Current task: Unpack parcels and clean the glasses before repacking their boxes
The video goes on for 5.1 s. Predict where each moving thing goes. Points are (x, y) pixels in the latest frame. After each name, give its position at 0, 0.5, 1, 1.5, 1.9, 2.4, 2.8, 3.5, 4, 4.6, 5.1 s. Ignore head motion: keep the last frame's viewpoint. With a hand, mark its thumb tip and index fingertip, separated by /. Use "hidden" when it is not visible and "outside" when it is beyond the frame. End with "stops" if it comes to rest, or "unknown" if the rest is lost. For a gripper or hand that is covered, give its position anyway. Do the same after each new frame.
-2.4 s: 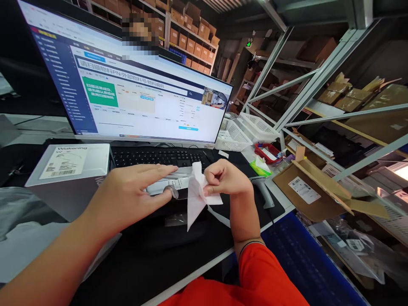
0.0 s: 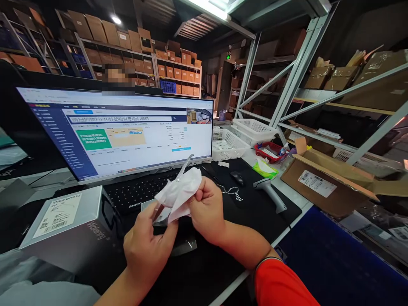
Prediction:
clear gray-framed glasses: (167, 200) (165, 198) (160, 194) (160, 197) (148, 194) (167, 207) (178, 208) (162, 213) (157, 216) (156, 208) (173, 178)
white cleaning wipe: (180, 192) (176, 195) (165, 203) (170, 200) (218, 175) (185, 209) (181, 215) (173, 226) (164, 223) (177, 203) (183, 183)
left hand: (167, 210)/(159, 193) (168, 207)/(162, 183) (165, 207)/(160, 182) (163, 204)/(161, 181) (142, 195)/(144, 178) (165, 209)/(170, 199) (177, 210)/(178, 205) (160, 208)/(170, 203) (163, 210)/(173, 204) (145, 205)/(156, 192) (156, 205)/(148, 179)
right hand: (173, 198)/(198, 205) (160, 196)/(190, 200) (152, 205)/(185, 206) (156, 201)/(185, 205) (217, 167)/(236, 177) (182, 213)/(201, 212) unknown

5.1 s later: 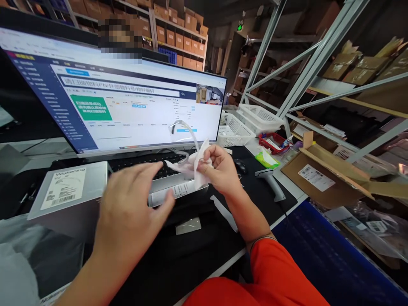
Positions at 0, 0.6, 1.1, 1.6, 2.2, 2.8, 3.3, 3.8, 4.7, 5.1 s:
clear gray-framed glasses: (187, 160) (188, 180) (180, 176) (184, 176) (175, 184) (177, 192) (171, 193) (168, 191) (165, 194) (169, 196)
white cleaning wipe: (198, 167) (201, 180) (172, 196) (181, 195) (235, 163) (201, 177) (190, 179) (191, 180) (183, 182) (178, 188)
left hand: (170, 185)/(162, 158) (187, 194)/(187, 181) (178, 192)/(177, 177) (173, 188)/(179, 177) (159, 184)/(161, 181) (162, 197)/(166, 190) (169, 197)/(167, 189) (168, 197)/(165, 190) (172, 194)/(171, 186) (175, 194)/(176, 187)
right hand: (187, 168)/(205, 163) (193, 167)/(216, 172) (162, 200)/(191, 206) (178, 181)/(204, 186) (237, 153)/(257, 166) (194, 204)/(211, 192) (186, 198)/(191, 195) (186, 197)/(190, 197) (171, 203)/(185, 196) (171, 200)/(181, 197)

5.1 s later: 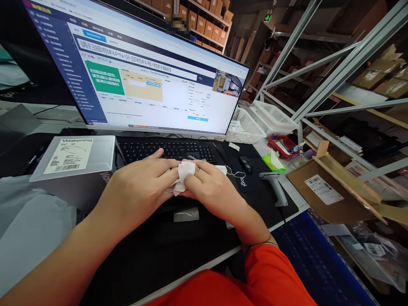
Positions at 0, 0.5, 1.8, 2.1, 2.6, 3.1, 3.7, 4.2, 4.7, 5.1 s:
clear gray-framed glasses: (173, 182) (171, 180) (169, 183) (178, 173) (184, 184) (188, 182) (186, 185) (188, 181) (175, 183) (184, 177)
white cleaning wipe: (184, 176) (198, 169) (203, 170) (198, 163) (196, 176) (207, 176) (193, 170) (198, 165) (179, 170) (192, 186)
left hand: (180, 181)/(181, 174) (167, 187)/(172, 162) (155, 188)/(168, 170) (162, 180)/(176, 152) (176, 183)/(181, 182) (180, 182)/(187, 179) (180, 185)/(186, 182) (177, 180)/(185, 177) (174, 179)/(179, 174) (182, 184)/(190, 184)
right hand: (175, 187)/(186, 185) (186, 191)/(203, 186) (197, 181)/(211, 186) (187, 181)/(205, 182) (197, 193)/(200, 191) (194, 195)/(214, 170) (186, 182)/(205, 177) (212, 167)/(210, 160) (197, 187)/(196, 189) (190, 192)/(214, 180)

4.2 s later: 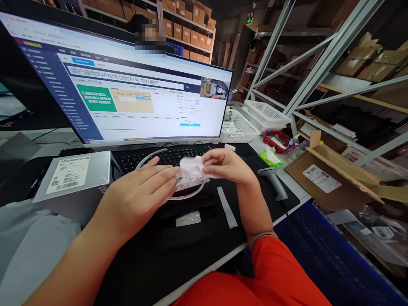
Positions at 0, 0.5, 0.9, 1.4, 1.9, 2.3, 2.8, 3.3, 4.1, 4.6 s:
clear gray-framed glasses: (182, 185) (170, 188) (178, 181) (182, 183) (183, 186) (185, 185) (178, 181) (178, 182) (178, 183) (179, 185)
white cleaning wipe: (191, 169) (171, 176) (186, 190) (192, 187) (197, 191) (201, 187) (184, 188) (186, 190) (188, 193) (212, 175)
left hand: (172, 185)/(179, 182) (169, 185)/(173, 179) (176, 189)/(185, 188) (179, 189)/(183, 187) (181, 193)/(185, 185) (175, 192)/(180, 186) (180, 187)/(183, 186) (183, 191)/(184, 187) (181, 190)/(186, 189) (176, 190)/(176, 186)
right hand: (203, 169)/(203, 162) (190, 189)/(190, 191) (185, 195)/(208, 181) (188, 195)/(212, 177) (190, 201)/(213, 179) (193, 199)/(215, 181) (183, 192)/(203, 182) (182, 190)/(206, 180) (187, 190)/(207, 179) (213, 170)/(229, 162)

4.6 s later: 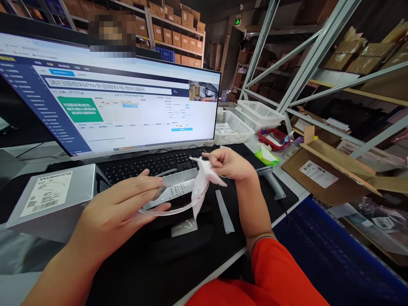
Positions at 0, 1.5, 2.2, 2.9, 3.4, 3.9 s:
clear gray-framed glasses: (167, 196) (163, 197) (168, 195) (161, 195) (156, 194) (163, 194)
white cleaning wipe: (203, 181) (176, 205) (180, 196) (173, 201) (168, 198) (177, 198)
left hand: (164, 201)/(163, 197) (165, 203)/(170, 204) (165, 197)/(170, 196) (167, 200)/(171, 200) (161, 198)/(167, 196) (165, 198)/(171, 193)
right hand: (203, 176)/(221, 166) (164, 213)/(179, 195) (170, 210)/(198, 184) (163, 212)/(196, 187) (155, 208)/(192, 185) (164, 209)/(194, 184)

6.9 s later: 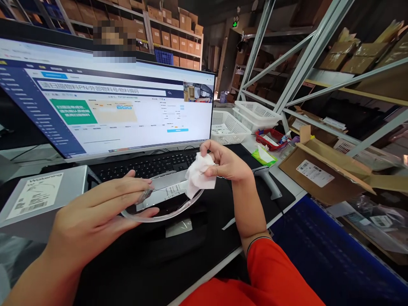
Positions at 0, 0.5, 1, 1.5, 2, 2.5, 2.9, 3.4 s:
clear gray-framed glasses: (159, 202) (162, 207) (152, 203) (150, 196) (126, 173) (141, 175) (154, 182) (158, 176)
white cleaning wipe: (200, 174) (185, 204) (170, 204) (161, 206) (184, 152) (149, 193) (164, 188) (162, 191)
left hand: (141, 207)/(149, 200) (153, 214)/(167, 204) (150, 203)/(160, 203) (154, 203)/(166, 202) (125, 179)/(117, 172) (119, 189)/(128, 176) (153, 190)/(150, 173) (145, 191)/(152, 175)
right hand: (201, 176)/(204, 157) (176, 215)/(191, 194) (157, 215)/(182, 196) (148, 214)/(176, 195) (188, 143)/(202, 147) (139, 196)/(165, 189) (151, 186)/(179, 178) (146, 185)/(182, 183)

